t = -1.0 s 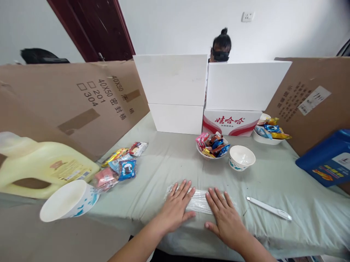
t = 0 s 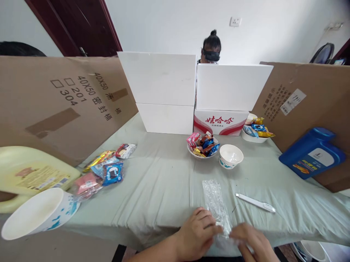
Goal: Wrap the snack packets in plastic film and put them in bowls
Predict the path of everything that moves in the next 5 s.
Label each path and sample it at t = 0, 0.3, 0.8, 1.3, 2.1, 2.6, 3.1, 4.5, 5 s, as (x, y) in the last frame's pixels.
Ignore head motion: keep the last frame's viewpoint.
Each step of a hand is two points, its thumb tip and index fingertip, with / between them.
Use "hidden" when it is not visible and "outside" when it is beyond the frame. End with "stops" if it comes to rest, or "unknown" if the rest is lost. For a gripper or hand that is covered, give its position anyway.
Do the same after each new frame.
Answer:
clear plastic film: (218, 215) (215, 204) (213, 201) (214, 200) (214, 199) (212, 201) (209, 198) hidden hidden
blue and brown snack packet: (113, 173) (113, 173) (113, 173) (113, 173) (113, 173) (113, 173) (113, 173) (136, 172) (204, 206)
clear plastic film: hidden hidden hidden hidden hidden hidden hidden (134, 171) (206, 199)
left hand: (213, 239)/(222, 228) (209, 232)/(212, 204) (209, 225)/(217, 215) (210, 209)/(213, 203) (207, 202)/(214, 191) (208, 198)/(213, 197) (204, 199)/(210, 190) (139, 176)/(136, 168) (205, 220)/(209, 203)

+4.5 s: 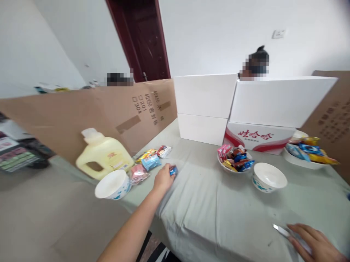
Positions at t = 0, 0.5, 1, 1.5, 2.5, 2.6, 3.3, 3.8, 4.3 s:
blue and brown snack packet: (172, 171) (235, 224) (233, 221) (230, 214) (227, 215) (228, 215) (222, 199) (231, 148) (235, 154)
clear plastic film: (173, 170) (242, 214) (241, 213) (226, 204) (232, 234) (233, 234) (232, 222) (224, 218) (224, 218)
left hand: (174, 175)/(173, 168) (235, 240)/(242, 222) (230, 228)/(227, 201) (209, 195)/(206, 191) (211, 227)/(218, 224) (216, 223)/(224, 210) (220, 211)/(225, 189) (230, 154)/(226, 141) (226, 159)/(225, 148)
right hand: (287, 240)/(285, 230) (284, 235)/(275, 223) (288, 238)/(274, 231) (253, 222)/(248, 217) (246, 245)/(244, 249) (245, 231)/(241, 229) (237, 220)/(232, 209) (236, 221)/(232, 213) (237, 222)/(233, 213)

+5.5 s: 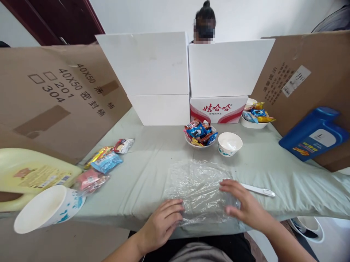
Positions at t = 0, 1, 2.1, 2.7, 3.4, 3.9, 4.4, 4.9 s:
clear plastic film: (200, 191) (195, 185) (195, 185) (188, 187) (192, 183) (189, 181) (199, 190) (206, 190)
left hand: (174, 219)/(183, 221) (168, 176)/(171, 176) (202, 200)/(205, 178) (166, 210)/(171, 193) (166, 177)/(168, 178) (184, 183)/(184, 173) (197, 190)/(197, 180) (203, 207)/(213, 206)
right hand: (225, 206)/(220, 190) (220, 176)/(217, 174) (211, 176)/(209, 168) (216, 211)/(209, 193) (218, 177)/(218, 178) (195, 193)/(194, 175) (228, 214)/(219, 203) (222, 205)/(215, 209)

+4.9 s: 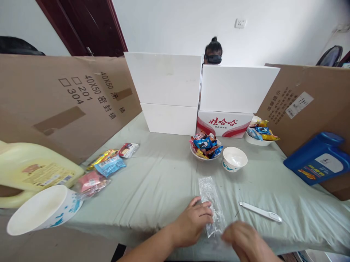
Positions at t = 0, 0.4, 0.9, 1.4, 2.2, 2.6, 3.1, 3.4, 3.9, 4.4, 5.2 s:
clear plastic film: (211, 206) (209, 196) (209, 199) (208, 200) (206, 200) (205, 193) (210, 194) (203, 206) (231, 160) hidden hidden
small white paper bowl with teal pattern: (234, 159) (234, 159) (234, 159) (234, 159) (234, 159) (234, 159) (234, 159) (234, 159) (234, 159) (235, 157) (269, 143)
left hand: (205, 226)/(215, 225) (203, 220)/(213, 219) (202, 198)/(205, 199) (205, 199)/(211, 195) (201, 205)/(211, 180) (199, 195)/(208, 179) (202, 195)/(203, 188) (194, 184)/(198, 183) (197, 188)/(200, 188) stops
right hand: (227, 226)/(219, 229) (207, 180)/(204, 181) (205, 181)/(205, 183) (209, 230)/(203, 217) (208, 195)/(204, 196) (208, 186)/(206, 189) (217, 181)/(216, 181) (209, 206)/(206, 207) (224, 158)/(231, 163) (238, 164)/(236, 164) (255, 145)/(255, 139)

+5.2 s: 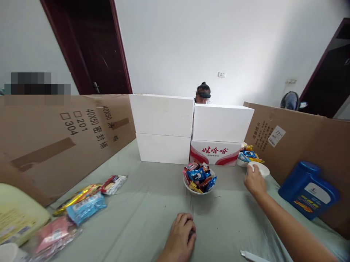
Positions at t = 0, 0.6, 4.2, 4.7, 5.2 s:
small white paper bowl with teal pattern: (258, 172) (257, 165) stops
white bowl of colorful snack packets: (199, 180) (210, 191) hidden (257, 174) (257, 174)
translucent pink plastic bowl: hidden hidden (118, 162) (144, 181) (185, 204)
bunch of film-wrapped snack packets: hidden hidden (117, 156) (145, 172) (185, 198)
left hand: (190, 237)/(196, 235) (192, 235)/(195, 235) (100, 174)/(102, 170) (122, 197)/(120, 193) (163, 221)/(161, 200)
right hand: (247, 174)/(246, 167) (225, 203)/(222, 206) unknown

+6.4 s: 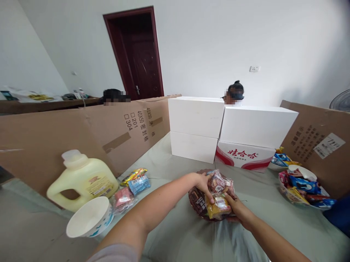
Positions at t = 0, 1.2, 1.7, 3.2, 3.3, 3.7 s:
translucent pink plastic bowl: (212, 202) (188, 172) (183, 164) (233, 185) (235, 185) (223, 177)
bunch of film-wrapped snack packets: (214, 195) (185, 160) (159, 174) stops
left hand: (210, 205)/(213, 172) (186, 163)/(190, 157) (156, 175)/(154, 160) (192, 186)/(198, 180) (191, 185)/(196, 180) (185, 195)/(190, 182)
right hand: (224, 191)/(223, 192) (197, 159)/(201, 152) (182, 159)/(188, 147) unknown

